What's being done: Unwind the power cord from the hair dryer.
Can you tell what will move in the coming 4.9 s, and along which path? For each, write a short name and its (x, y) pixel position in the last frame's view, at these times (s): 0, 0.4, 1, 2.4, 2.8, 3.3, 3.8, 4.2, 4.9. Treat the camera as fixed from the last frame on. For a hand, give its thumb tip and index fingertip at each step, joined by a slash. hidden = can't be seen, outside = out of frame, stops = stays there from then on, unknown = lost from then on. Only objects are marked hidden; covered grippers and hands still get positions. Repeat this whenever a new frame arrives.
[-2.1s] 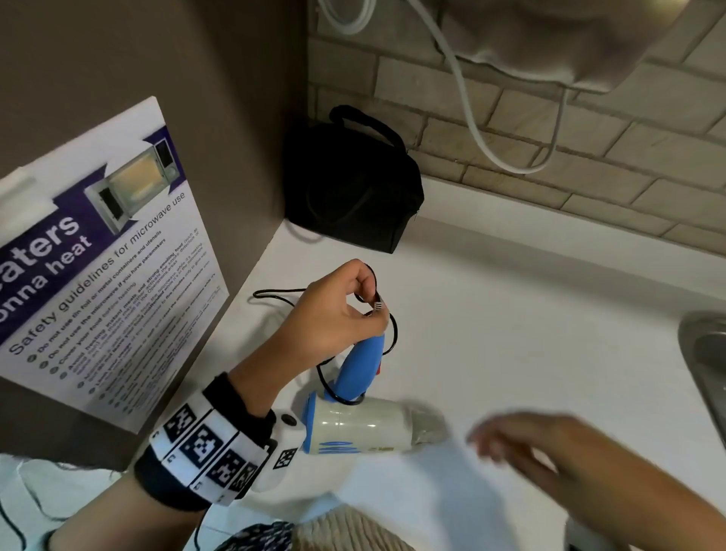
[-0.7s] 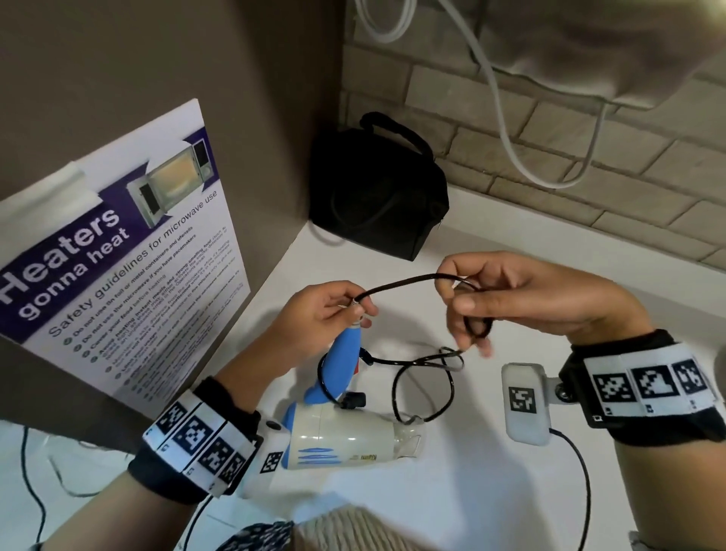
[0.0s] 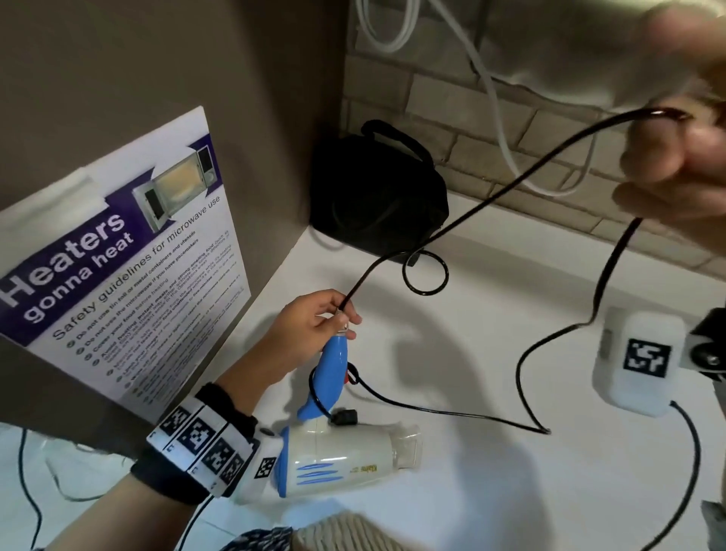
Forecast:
white and blue hair dryer: (335, 441) (332, 438) (332, 441) (331, 435) (335, 411) (335, 403) (338, 403) (338, 385) (348, 434)
black power cord: (524, 352) (419, 355) (373, 398) (412, 348) (421, 332) (409, 345) (409, 346) (428, 328) (424, 266)
left hand: (345, 316)/(350, 319) (341, 320)/(353, 323) (336, 322)/(354, 325) (343, 291)/(351, 306) (357, 269)/(376, 281) (346, 272)/(357, 298) (347, 284)/(357, 314) (338, 281)/(341, 316) (306, 313)/(319, 300)
right hand: (643, 129)/(600, 115) (446, 351)/(411, 343) (348, 402)/(335, 393) (410, 346)/(423, 310) (415, 253)/(394, 247) (393, 273)/(393, 294) (411, 287)/(409, 297) (438, 310)/(440, 315) (437, 270)/(427, 280)

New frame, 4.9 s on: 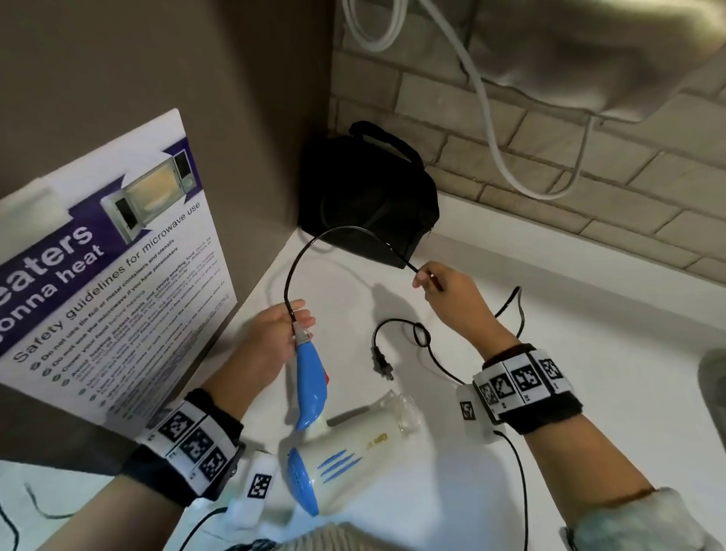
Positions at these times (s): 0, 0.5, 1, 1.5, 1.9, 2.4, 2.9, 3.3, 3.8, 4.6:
black power cord: (414, 270) (379, 297) (369, 304) (392, 281) (387, 285) (379, 291) (390, 287) (382, 263) (391, 331) (365, 262)
left hand: (294, 320)/(307, 306) (318, 321)/(283, 274) (324, 329)/(344, 339) (275, 281)/(279, 316) (253, 281)/(252, 308) (262, 279)/(267, 292) (281, 297)/(301, 310) (290, 317)/(300, 280) (382, 305)/(393, 316) (278, 234)/(286, 247)
right hand: (427, 274)/(417, 285) (403, 309)/(393, 309) (409, 326)/(390, 326) (448, 310)/(435, 307) (445, 315)/(435, 317) (457, 324)/(459, 334) (506, 313)/(500, 314) (499, 307)/(513, 325) (445, 291)/(454, 316) (444, 291)/(447, 311)

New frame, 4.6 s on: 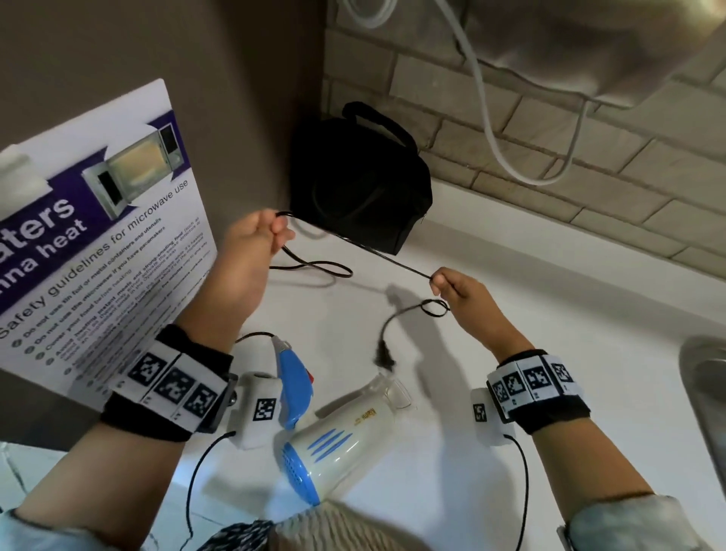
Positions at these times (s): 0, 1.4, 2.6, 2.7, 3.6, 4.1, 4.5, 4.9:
black power cord: (357, 245) (360, 334) (355, 334) (354, 334) (350, 334) (379, 292) (371, 286) (374, 291)
left hand: (268, 216)/(277, 228) (369, 277)/(381, 295) (355, 295)/(368, 300) (348, 283)/(359, 296) (347, 273)/(363, 275) (368, 279)/(385, 298) (363, 264)/(375, 270) (364, 266)/(369, 276)
right hand: (436, 277)/(438, 296) (392, 285)/(394, 305) (429, 291)/(419, 302) (424, 294)/(418, 309) (398, 304)/(376, 296) (411, 270)/(385, 277) (404, 285)/(403, 285) (401, 297)/(400, 287)

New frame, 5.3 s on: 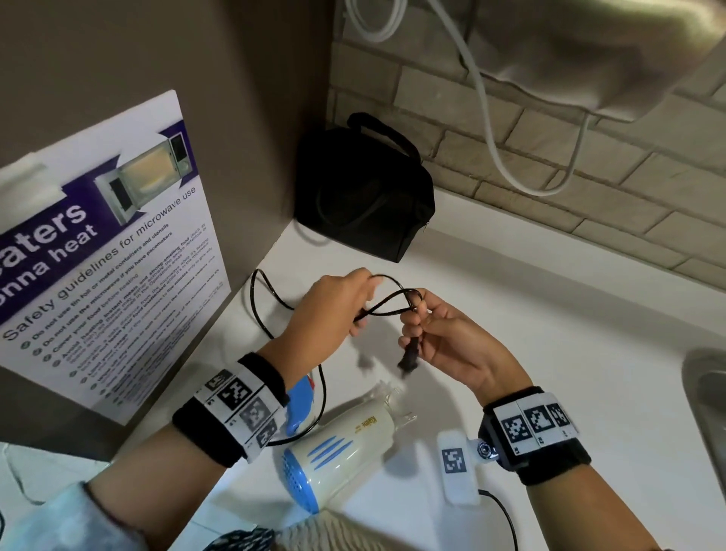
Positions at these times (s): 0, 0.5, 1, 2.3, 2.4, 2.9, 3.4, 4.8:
black power cord: (372, 311) (360, 316) (367, 294) (379, 268) (373, 267) (355, 257) (363, 237) (338, 297)
left hand: (374, 283)/(363, 298) (354, 293)/(357, 294) (356, 259)/(369, 284) (345, 237)/(348, 240) (329, 226)/(333, 228) (277, 199)/(276, 198) (302, 227)/(323, 231) (307, 432)/(278, 426)
right hand: (412, 321)/(414, 304) (410, 309)/(409, 308) (419, 305)/(400, 301) (410, 286)/(396, 296) (412, 298)/(396, 306) (450, 322)/(433, 328) (486, 325)/(477, 340) (334, 384)/(317, 366)

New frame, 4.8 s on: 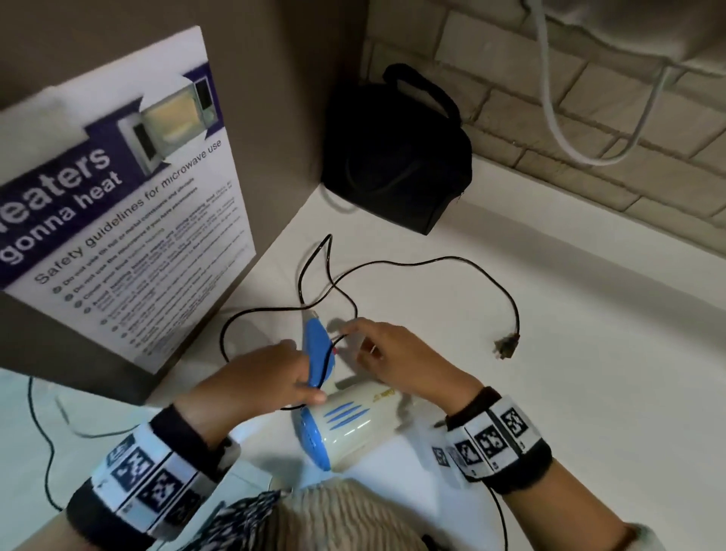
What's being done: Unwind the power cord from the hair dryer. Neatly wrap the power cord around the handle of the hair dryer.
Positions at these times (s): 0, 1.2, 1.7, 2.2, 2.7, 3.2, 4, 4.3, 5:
white and blue hair dryer: (343, 407) (343, 407) (343, 407) (344, 403) (349, 404) (346, 392) (353, 398) (363, 395) (380, 384)
black power cord: (363, 266) (400, 284) (410, 279) (392, 287) (373, 291) (420, 292) (416, 333) (432, 320) (428, 316)
left hand: (325, 397)/(297, 389) (327, 303)/(300, 292) (316, 271)/(306, 288) (376, 178)/(374, 219) (400, 189)/(441, 176) (359, 198)/(369, 139) (320, 203)/(359, 220) (334, 205)/(379, 226) (360, 244)/(351, 289)
right hand: (354, 352)/(338, 334) (433, 256)/(428, 267) (444, 314)/(445, 309) (361, 237)/(374, 158) (333, 262)/(321, 225) (401, 198)/(393, 219) (362, 290)/(356, 294) (373, 236)/(364, 240) (405, 249)/(415, 269)

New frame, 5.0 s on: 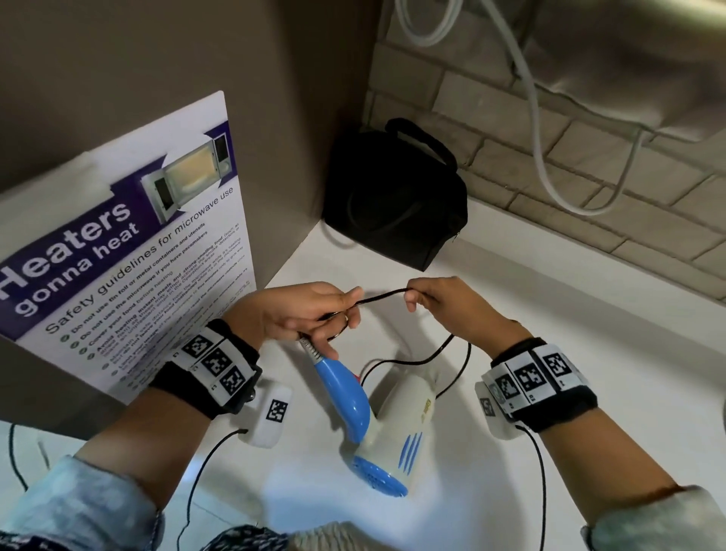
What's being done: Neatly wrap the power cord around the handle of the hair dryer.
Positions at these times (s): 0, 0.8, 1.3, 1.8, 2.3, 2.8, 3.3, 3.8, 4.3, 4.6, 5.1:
white and blue hair dryer: (383, 432) (340, 448) (346, 454) (349, 454) (349, 453) (351, 453) (347, 459) (349, 456) (352, 457) stops
black power cord: (429, 358) (409, 354) (412, 318) (417, 362) (413, 385) (407, 358) (380, 312) (367, 312) (368, 305) (378, 308) (364, 308)
left hand: (362, 286)/(353, 331) (355, 259)/(349, 284) (372, 264)/(367, 288) (377, 283)/(405, 274) (366, 275)/(373, 241) (369, 252)/(394, 276) (393, 273)/(418, 300) (375, 284)/(382, 246) (382, 269)/(398, 275) (384, 260)/(420, 300) (389, 291)/(417, 312)
right hand: (405, 290)/(415, 309) (420, 403)/(399, 394) (429, 339)/(416, 348) (393, 297)/(387, 299) (375, 324)/(366, 326) (394, 298)/(379, 304) (381, 255)/(382, 275) (372, 335)/(370, 338) (400, 310)/(397, 327) (403, 276)/(396, 280) (407, 308)/(403, 299)

